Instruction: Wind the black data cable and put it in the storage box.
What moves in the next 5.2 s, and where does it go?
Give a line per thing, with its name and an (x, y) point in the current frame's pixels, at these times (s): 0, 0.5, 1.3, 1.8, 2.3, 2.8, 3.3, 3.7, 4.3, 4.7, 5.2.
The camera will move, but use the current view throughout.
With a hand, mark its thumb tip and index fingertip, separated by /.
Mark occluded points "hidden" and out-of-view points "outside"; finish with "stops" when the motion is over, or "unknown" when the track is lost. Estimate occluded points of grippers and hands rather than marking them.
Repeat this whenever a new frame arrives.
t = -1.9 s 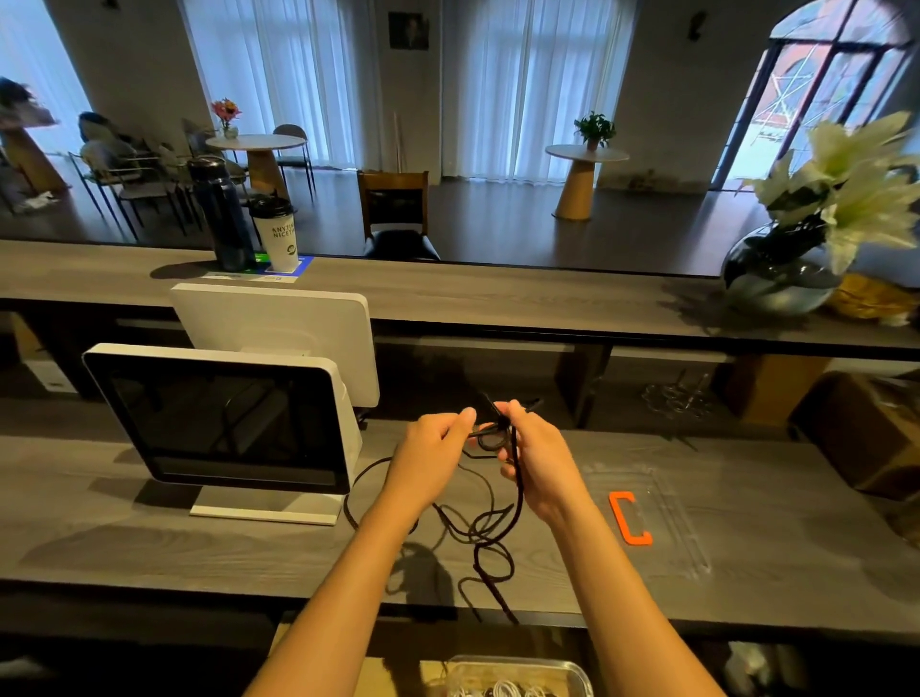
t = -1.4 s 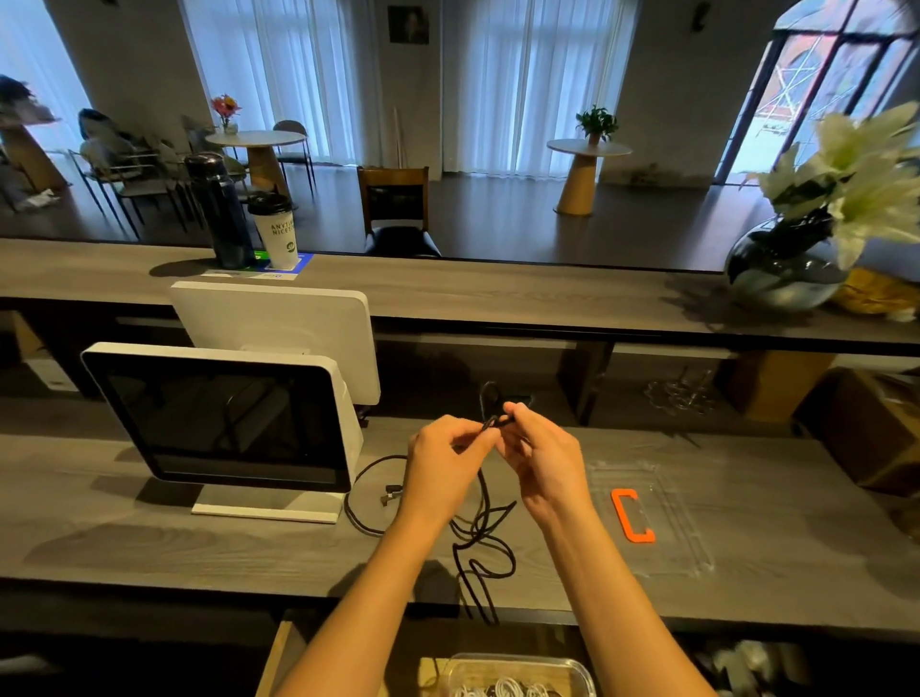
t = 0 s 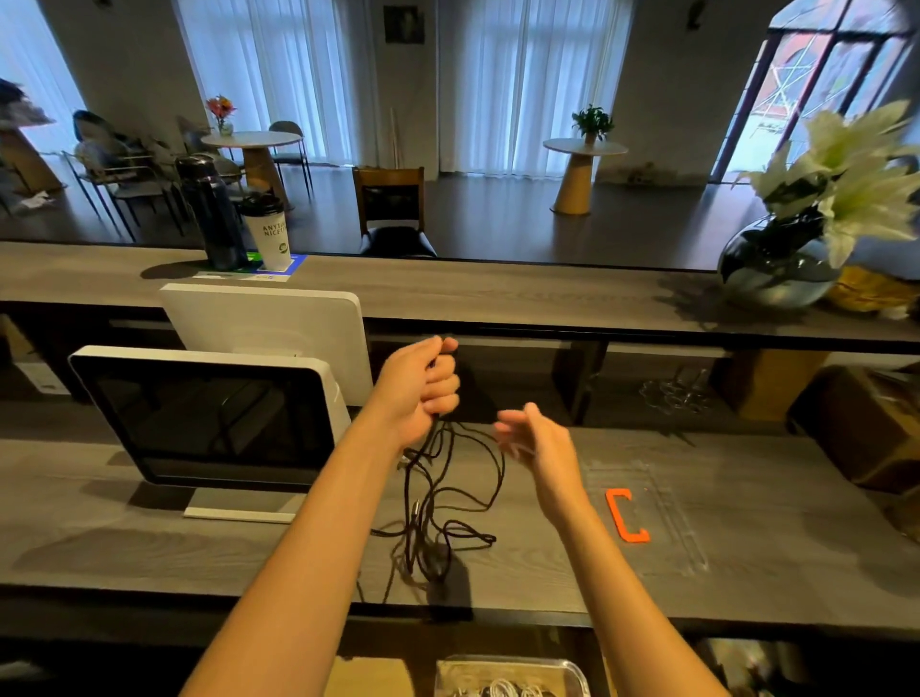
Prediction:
black data cable: (428, 496) (433, 509) (432, 495) (477, 511) (444, 504) (436, 517) (465, 510) (469, 517) (477, 517) (438, 500) (455, 507)
left hand: (437, 342)/(454, 350) (427, 335)/(455, 342) (408, 285)/(420, 281) (485, 441)/(507, 484) (406, 376)/(421, 386) (403, 342)/(422, 341) (455, 430)/(472, 436) (467, 428)/(482, 467) (449, 455)/(469, 467) (305, 416)/(327, 390) (411, 431)/(438, 430)
right hand: (526, 407)/(501, 415) (486, 392)/(474, 421) (449, 430)/(407, 467) (520, 328)/(502, 340) (508, 381)/(510, 392) (506, 410)/(489, 435) (502, 439)/(486, 472) (488, 438)/(479, 479) (520, 436)/(515, 466) (490, 476)/(481, 490) (480, 477)/(471, 497)

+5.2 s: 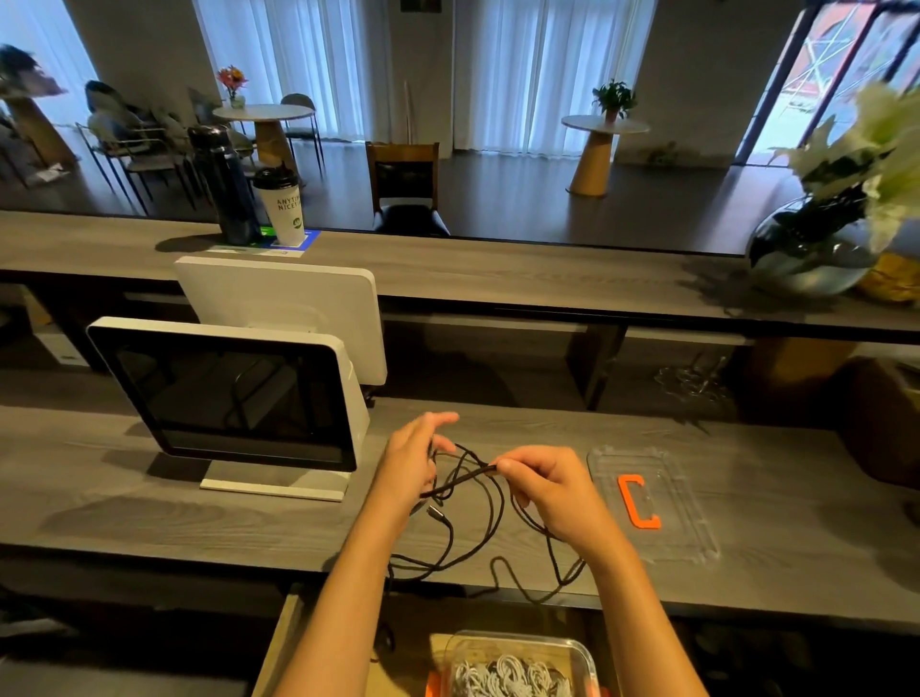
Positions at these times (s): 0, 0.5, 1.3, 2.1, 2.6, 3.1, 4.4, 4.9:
black data cable: (471, 489) (491, 498) (459, 493) (495, 506) (460, 514) (482, 500) (470, 483) (495, 517)
left hand: (428, 411)/(455, 411) (504, 478)/(498, 523) (389, 394)/(404, 411) (494, 439)/(503, 489) (321, 400)/(363, 404) (473, 422)/(487, 466) (388, 393)/(413, 418) (536, 478)/(525, 520)
right hand: (498, 459)/(488, 479) (510, 446)/(500, 458) (507, 467)/(488, 477) (528, 440)/(524, 459) (524, 481)/(517, 473) (527, 445)/(512, 464) (521, 476)/(506, 474) (514, 445)/(507, 451)

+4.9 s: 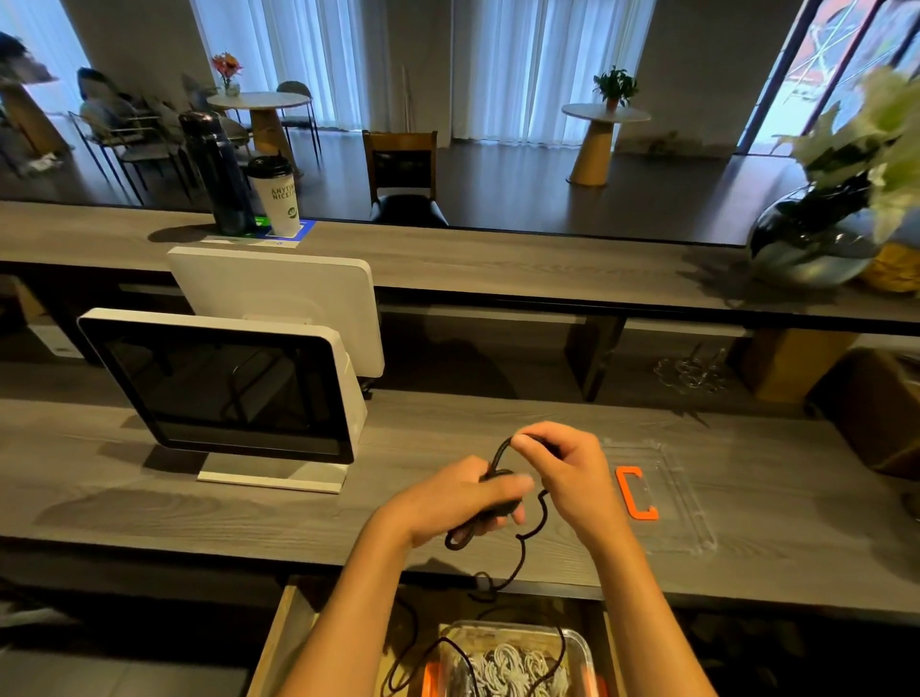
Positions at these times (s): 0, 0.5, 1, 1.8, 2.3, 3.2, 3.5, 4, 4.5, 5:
black data cable: (492, 510) (444, 445) (401, 438) (484, 521) (412, 439) (494, 504) (469, 477) (376, 427) (435, 464) (477, 485)
left hand: (533, 471)/(521, 513) (434, 403)/(465, 426) (374, 373)/(406, 385) (528, 507)/(523, 534) (397, 395)/(436, 401) (520, 470)/(522, 511) (494, 434)/(504, 479) (348, 390)/(389, 380) (453, 405)/(445, 446) (505, 447)/(512, 489)
right hand: (510, 437)/(504, 444) (517, 450)/(513, 472) (501, 487)/(490, 502) (484, 451)/(502, 479) (530, 446)/(542, 486) (503, 436)/(498, 458) (515, 434)/(515, 458) (514, 472)/(516, 489) (516, 446)/(503, 451) (522, 430)/(520, 456)

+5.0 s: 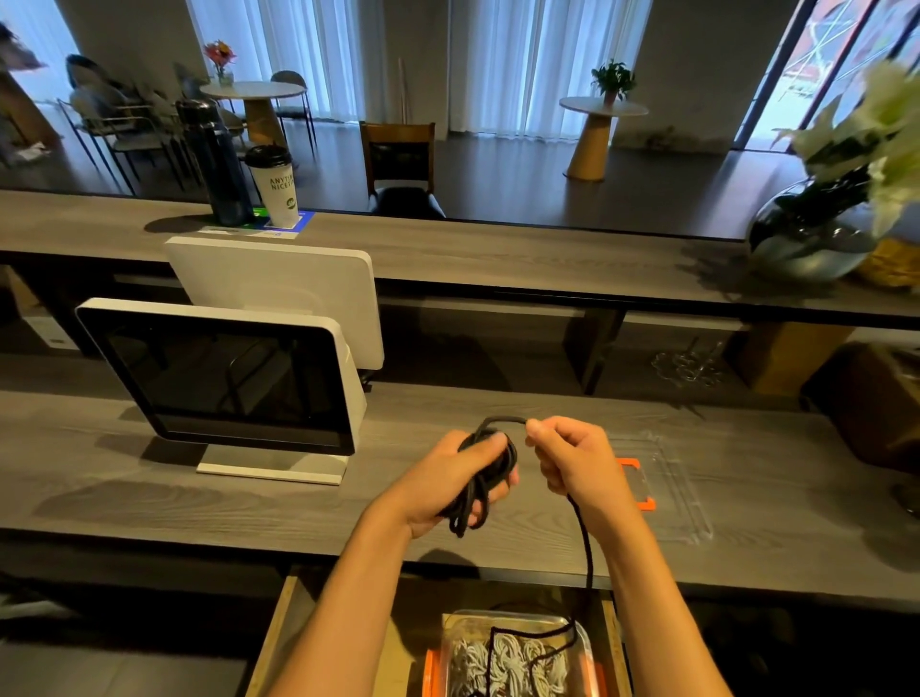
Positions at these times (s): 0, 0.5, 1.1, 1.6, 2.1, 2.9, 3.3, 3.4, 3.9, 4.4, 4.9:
black data cable: (482, 474) (367, 429) (475, 504) (437, 435) (406, 449) (454, 452) (382, 420) (382, 422) (459, 479) (471, 497) (388, 420)
left hand: (510, 436)/(517, 478) (332, 390)/(371, 390) (523, 473)/(507, 510) (423, 393)/(453, 409) (406, 391)/(413, 421) (463, 409)/(480, 441) (355, 381)/(390, 386) (356, 380)/(378, 386) (508, 450)/(480, 476) (512, 467)/(507, 498) (371, 386)/(408, 382)
right hand: (526, 420)/(524, 445) (511, 469)/(503, 479) (513, 431)/(500, 439) (513, 444)/(503, 457) (504, 459)/(491, 462) (524, 443)/(514, 454) (513, 468)/(507, 471) (509, 475)/(500, 471) (501, 449)/(489, 452) (504, 444)/(501, 452) (528, 445)/(517, 455)

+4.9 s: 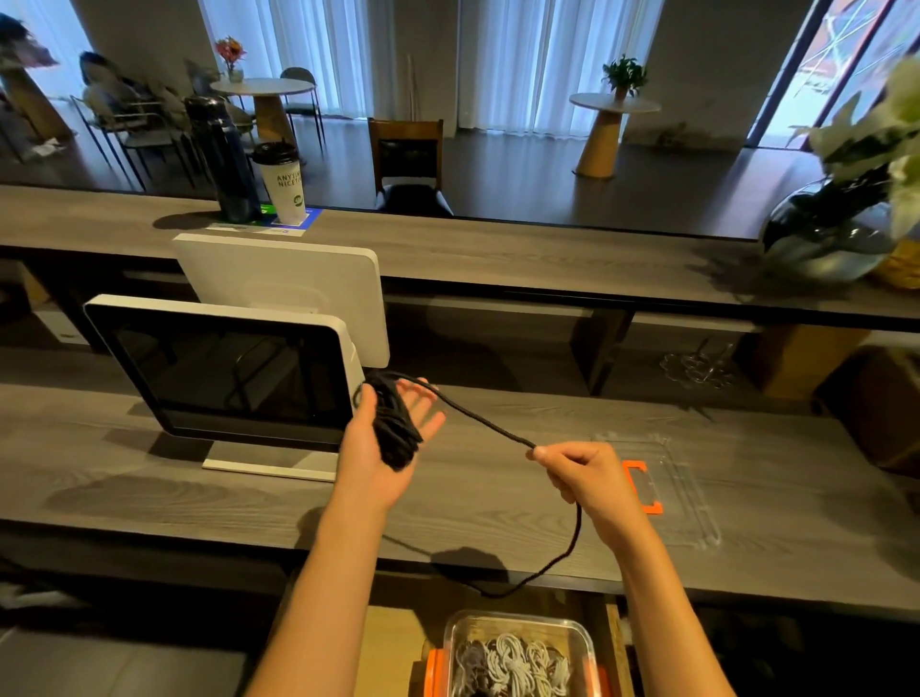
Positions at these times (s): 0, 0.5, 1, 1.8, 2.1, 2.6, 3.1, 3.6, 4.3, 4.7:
black data cable: (392, 421) (396, 434) (494, 510) (492, 499) (495, 502) (541, 461) (500, 474) (473, 443) (457, 450) (484, 484)
left hand: (375, 387)/(413, 382) (393, 382)/(398, 396) (541, 503)/(526, 511) (504, 406)/(520, 445) (497, 404)/(525, 448) (521, 443)/(540, 441) (503, 441)/(498, 447) (427, 396)/(447, 421) (440, 390)/(442, 432) (471, 406)/(461, 455)
right hand: (533, 448)/(522, 458) (534, 454)/(523, 456) (527, 428)/(521, 433) (509, 416)/(494, 429) (510, 420)/(502, 436) (575, 419)/(559, 427) (536, 427)/(516, 446) (491, 444)/(483, 466) (464, 461)/(463, 452) (496, 434)/(494, 466)

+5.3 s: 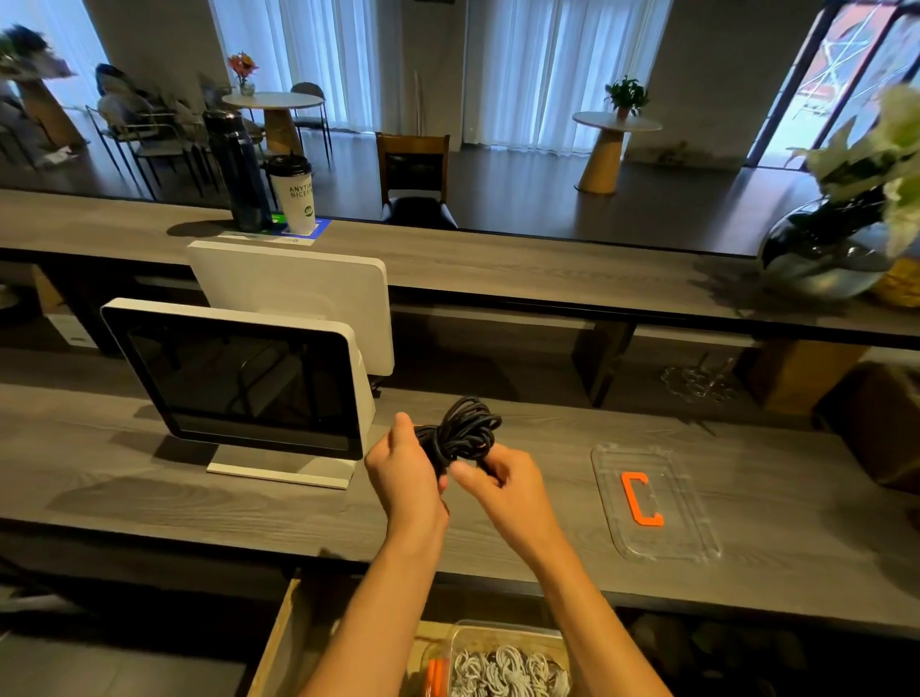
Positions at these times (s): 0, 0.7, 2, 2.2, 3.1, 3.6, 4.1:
black data cable: (457, 435) (459, 455) (466, 436) (466, 441) (467, 497) (454, 431) (468, 438)
left hand: (402, 414)/(423, 426) (423, 403)/(428, 444) (402, 410)/(435, 433) (407, 411)/(434, 439) (457, 427)/(444, 464) (424, 418)/(445, 434) (407, 419)/(437, 437)
right hand: (445, 461)/(444, 475) (447, 474)/(439, 516) (450, 448)/(461, 502) (457, 444)/(463, 507) (474, 489)/(475, 496) (466, 463)/(457, 464) (470, 435)/(468, 491)

